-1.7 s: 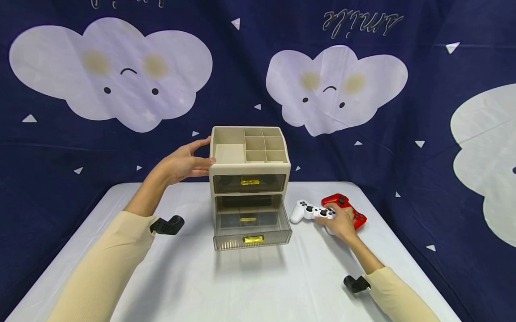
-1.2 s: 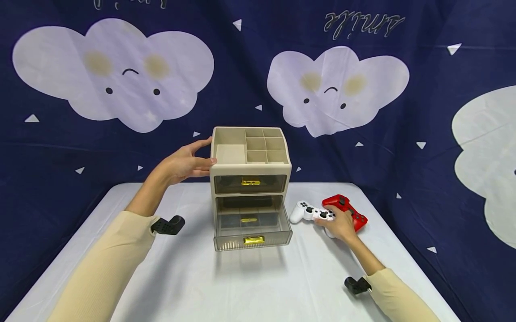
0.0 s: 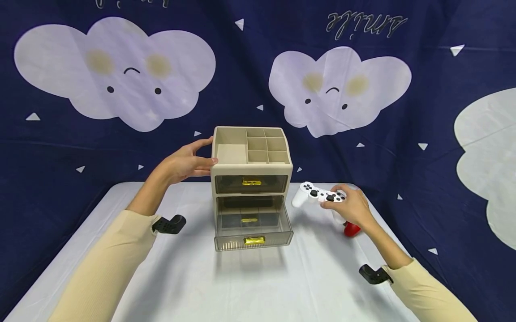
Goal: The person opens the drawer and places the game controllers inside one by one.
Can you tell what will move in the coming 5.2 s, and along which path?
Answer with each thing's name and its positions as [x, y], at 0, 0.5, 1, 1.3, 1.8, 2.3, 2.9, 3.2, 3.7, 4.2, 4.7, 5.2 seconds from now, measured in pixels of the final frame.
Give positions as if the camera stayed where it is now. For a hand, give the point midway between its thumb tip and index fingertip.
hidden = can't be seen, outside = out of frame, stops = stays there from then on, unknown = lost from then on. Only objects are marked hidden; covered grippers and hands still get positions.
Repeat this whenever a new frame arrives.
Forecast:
white game controller: [321, 196] [321, 191] [311, 193] [299, 199] [275, 200] [257, 204] [249, 210] stops
right hand: [328, 200] [328, 194] [318, 197] [306, 201] [282, 203] [265, 206] [256, 212] stops

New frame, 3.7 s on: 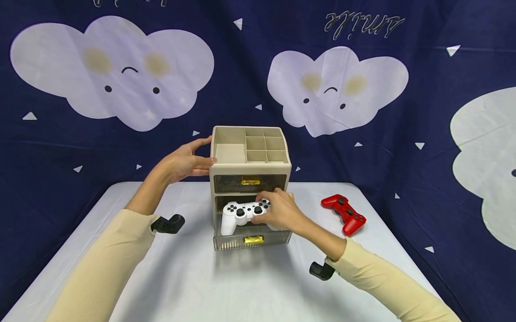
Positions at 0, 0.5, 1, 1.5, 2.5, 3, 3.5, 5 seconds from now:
right hand: [254, 212] [255, 214] [255, 213] [254, 213] [261, 214] [260, 245] [260, 256] [258, 241]

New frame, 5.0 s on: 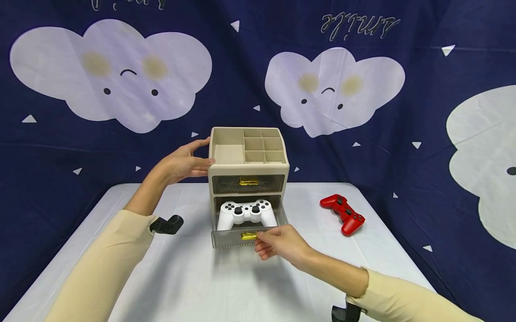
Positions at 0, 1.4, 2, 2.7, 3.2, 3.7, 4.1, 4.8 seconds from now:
translucent drawer with gold handle: [250, 232] [248, 211] [247, 205] stops
right hand: [256, 241] [252, 214] [251, 207] [251, 205] [252, 206] [257, 220] [254, 224] [249, 223]

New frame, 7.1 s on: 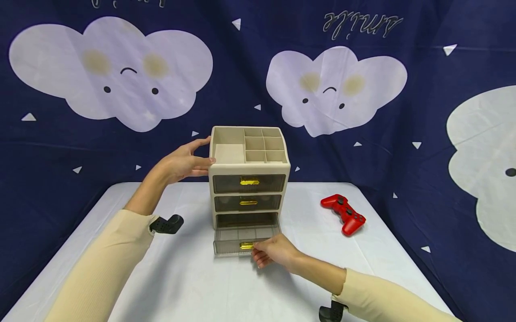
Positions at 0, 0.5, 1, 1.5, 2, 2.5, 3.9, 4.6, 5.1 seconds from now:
right hand: [252, 251] [253, 260] [253, 261] [261, 246] [281, 213] [311, 193] [356, 204] [351, 212] [350, 215]

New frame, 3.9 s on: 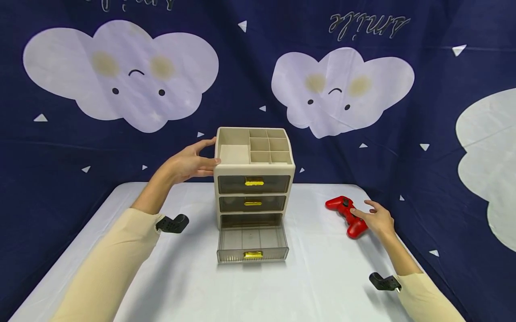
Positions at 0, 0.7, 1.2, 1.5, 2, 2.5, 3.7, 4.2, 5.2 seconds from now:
red game controller: [347, 213] [348, 212] [348, 212] [347, 212] [348, 211] [345, 209] [312, 211] [301, 217] [273, 222]
right hand: [361, 206] [357, 215] [355, 217] [355, 217] [357, 215] [354, 209] [325, 211] [310, 217] [279, 223]

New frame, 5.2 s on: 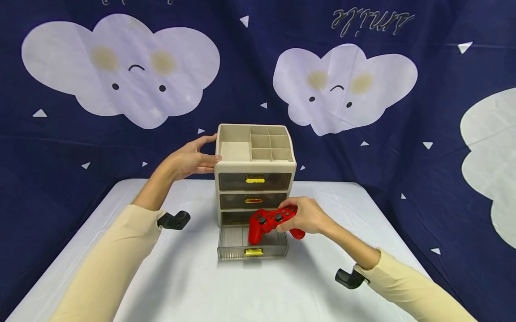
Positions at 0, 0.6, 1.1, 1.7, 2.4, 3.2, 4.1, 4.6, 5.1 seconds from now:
red game controller: [274, 219] [261, 223] [253, 225] stops
right hand: [279, 221] [265, 223] [256, 226] [257, 228] [258, 231] [260, 228] [256, 241] [259, 264] [257, 259]

